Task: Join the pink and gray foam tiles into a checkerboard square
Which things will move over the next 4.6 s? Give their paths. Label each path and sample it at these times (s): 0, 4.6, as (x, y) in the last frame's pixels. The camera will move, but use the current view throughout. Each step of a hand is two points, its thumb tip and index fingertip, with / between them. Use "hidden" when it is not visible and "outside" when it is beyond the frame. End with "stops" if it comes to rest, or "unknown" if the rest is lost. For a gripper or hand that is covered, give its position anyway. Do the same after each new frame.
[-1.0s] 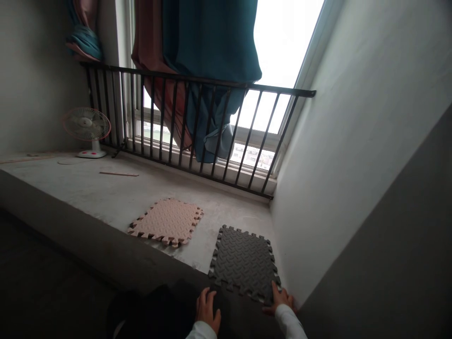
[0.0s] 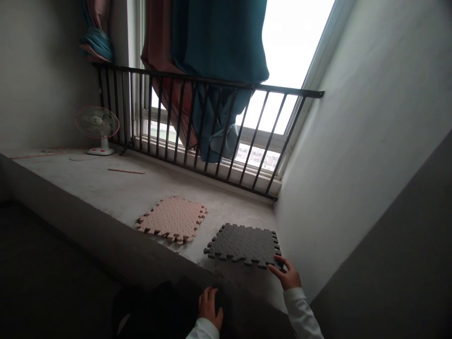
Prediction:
dark gray foam tile: (244, 245) (251, 261)
left hand: (213, 309)/(216, 290) (219, 335)/(223, 326)
right hand: (270, 263)/(274, 257) (214, 265)/(211, 261)

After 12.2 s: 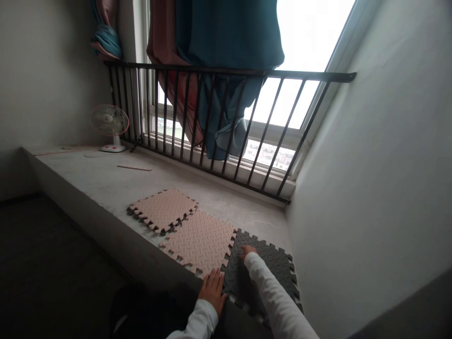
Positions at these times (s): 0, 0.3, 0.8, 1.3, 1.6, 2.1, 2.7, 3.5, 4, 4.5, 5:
left hand: (221, 292)/(223, 274) (221, 293)/(223, 276) (219, 296)/(224, 276) (219, 296)/(222, 276) (219, 297)/(223, 277) (218, 295)/(223, 275) (218, 296)/(222, 275) (212, 295)/(219, 284) unknown
right hand: (243, 257)/(240, 249) (233, 241)/(234, 233) (235, 236)/(234, 234) (231, 240)/(234, 236) (232, 236)/(236, 231) (233, 243)/(236, 233) (229, 254)/(234, 231) (223, 260)/(223, 244) (250, 301)/(247, 283) (255, 300)/(253, 283) (266, 314)/(271, 298)

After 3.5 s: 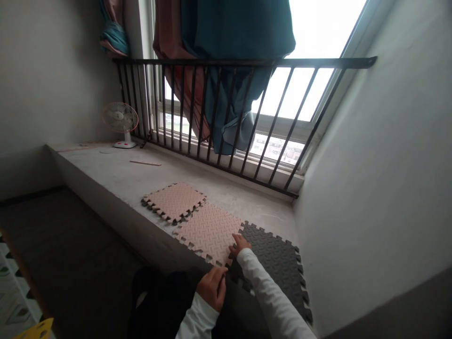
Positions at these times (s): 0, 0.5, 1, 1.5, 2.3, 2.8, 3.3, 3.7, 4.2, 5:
pink foam tile: (174, 200) (174, 200) (174, 200) (174, 200) (177, 202) (252, 241) (268, 245) (270, 232) (270, 221) (270, 219)
right hand: (231, 249)/(231, 234) (257, 287)/(254, 271) (262, 286)/(260, 271) (272, 300)/(277, 286) (271, 301)/(278, 286) (277, 293)/(280, 282) (255, 269)/(265, 258) (255, 246)/(266, 241) (258, 232)/(267, 229) (256, 230)/(267, 226)

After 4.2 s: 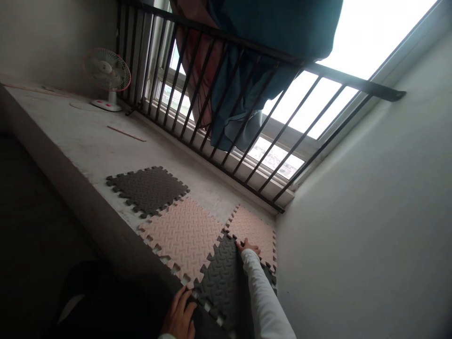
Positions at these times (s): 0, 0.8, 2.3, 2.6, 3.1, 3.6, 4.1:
left hand: (184, 322)/(194, 306) (192, 307)/(200, 282) (183, 315)/(198, 281) stops
right hand: (237, 242)/(247, 240) (236, 239)/(248, 236) (231, 238)/(238, 236) (238, 246)/(248, 243) (249, 251)/(259, 251) (254, 252)/(263, 255) (252, 257)/(262, 257)

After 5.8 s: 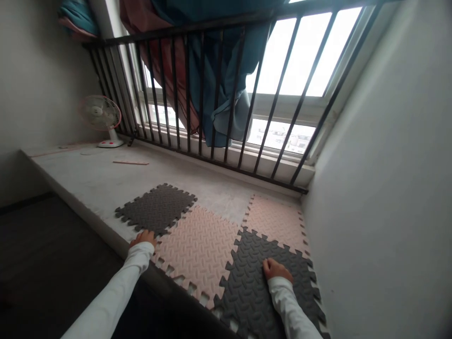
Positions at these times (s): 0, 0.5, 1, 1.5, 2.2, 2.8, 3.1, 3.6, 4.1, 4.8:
dark gray foam tile: (157, 208) (173, 194) (220, 197) (225, 198) stops
left hand: (154, 238)/(153, 239) (182, 206)/(178, 206) (234, 218)/(232, 218) (236, 221)/(235, 220) (240, 222)/(239, 222) (239, 226)/(238, 225) (241, 227)/(239, 227) (239, 227)/(239, 229) (245, 232)/(243, 221) (236, 231)/(230, 218)

